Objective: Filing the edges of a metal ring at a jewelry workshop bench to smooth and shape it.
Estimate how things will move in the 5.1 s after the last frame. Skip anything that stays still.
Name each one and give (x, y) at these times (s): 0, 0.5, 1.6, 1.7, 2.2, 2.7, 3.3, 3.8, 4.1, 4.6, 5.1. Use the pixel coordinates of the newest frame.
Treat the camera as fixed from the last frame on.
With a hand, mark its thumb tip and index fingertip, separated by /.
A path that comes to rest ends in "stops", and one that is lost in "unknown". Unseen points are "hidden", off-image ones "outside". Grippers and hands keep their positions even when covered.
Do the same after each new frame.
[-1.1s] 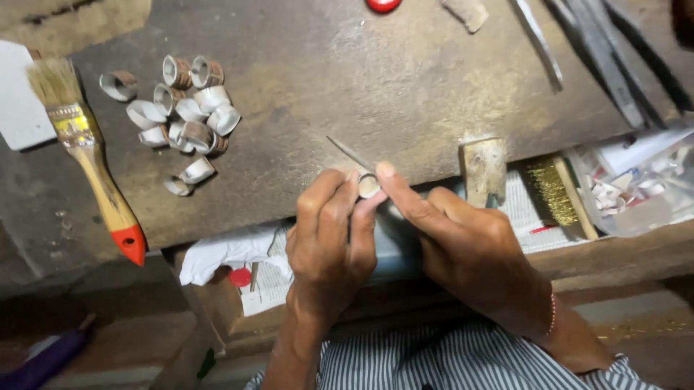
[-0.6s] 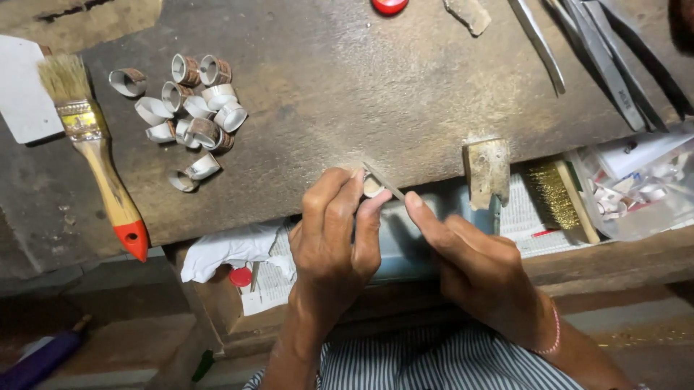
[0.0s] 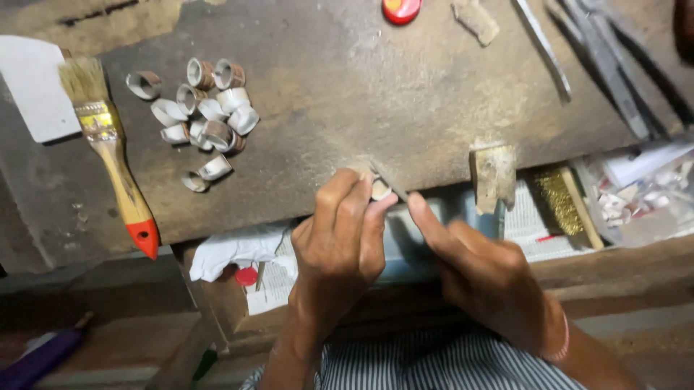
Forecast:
metal needle file: (404, 196) (402, 197) (395, 195) (401, 197) (404, 206) (406, 207) (410, 205) (409, 204) (405, 198) (406, 200) (419, 208)
left hand: (384, 193)/(368, 183) (381, 191)/(368, 185) (380, 196)/(382, 198) (383, 196)/(381, 197) (383, 193)/(368, 184) (382, 193)/(367, 179) (383, 195)/(368, 179) (383, 191)/(367, 176) (385, 191)/(367, 175) (385, 192)/(368, 176) (385, 198)/(365, 181)
right hand: (442, 238)/(410, 207) (438, 245)/(411, 208) (438, 238)/(408, 203) (437, 236)/(413, 204) (443, 244)/(413, 212) (447, 242)/(417, 211) (451, 242)/(422, 214) (450, 242)/(422, 214) (448, 237)/(422, 209) (444, 248)/(423, 213) (445, 237)/(450, 201)

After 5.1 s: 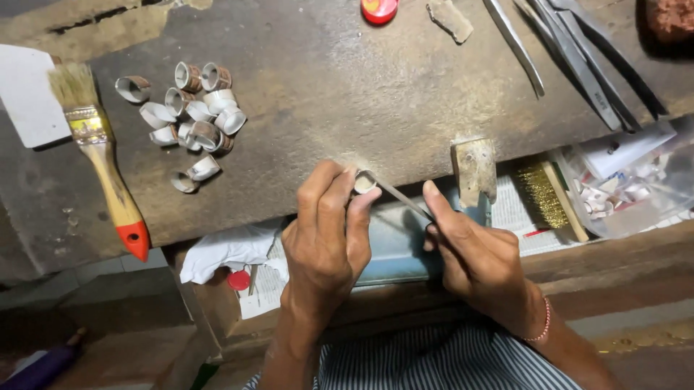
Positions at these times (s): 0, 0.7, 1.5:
small ring: (364, 182) (366, 189) (431, 225)
metal needle file: (407, 202) (414, 187) (442, 231)
left hand: (371, 190)/(352, 174) (371, 196)/(353, 182) (427, 239)/(423, 217)
right hand: (434, 229)/(436, 193) (438, 219)/(436, 186) (456, 243)/(452, 230)

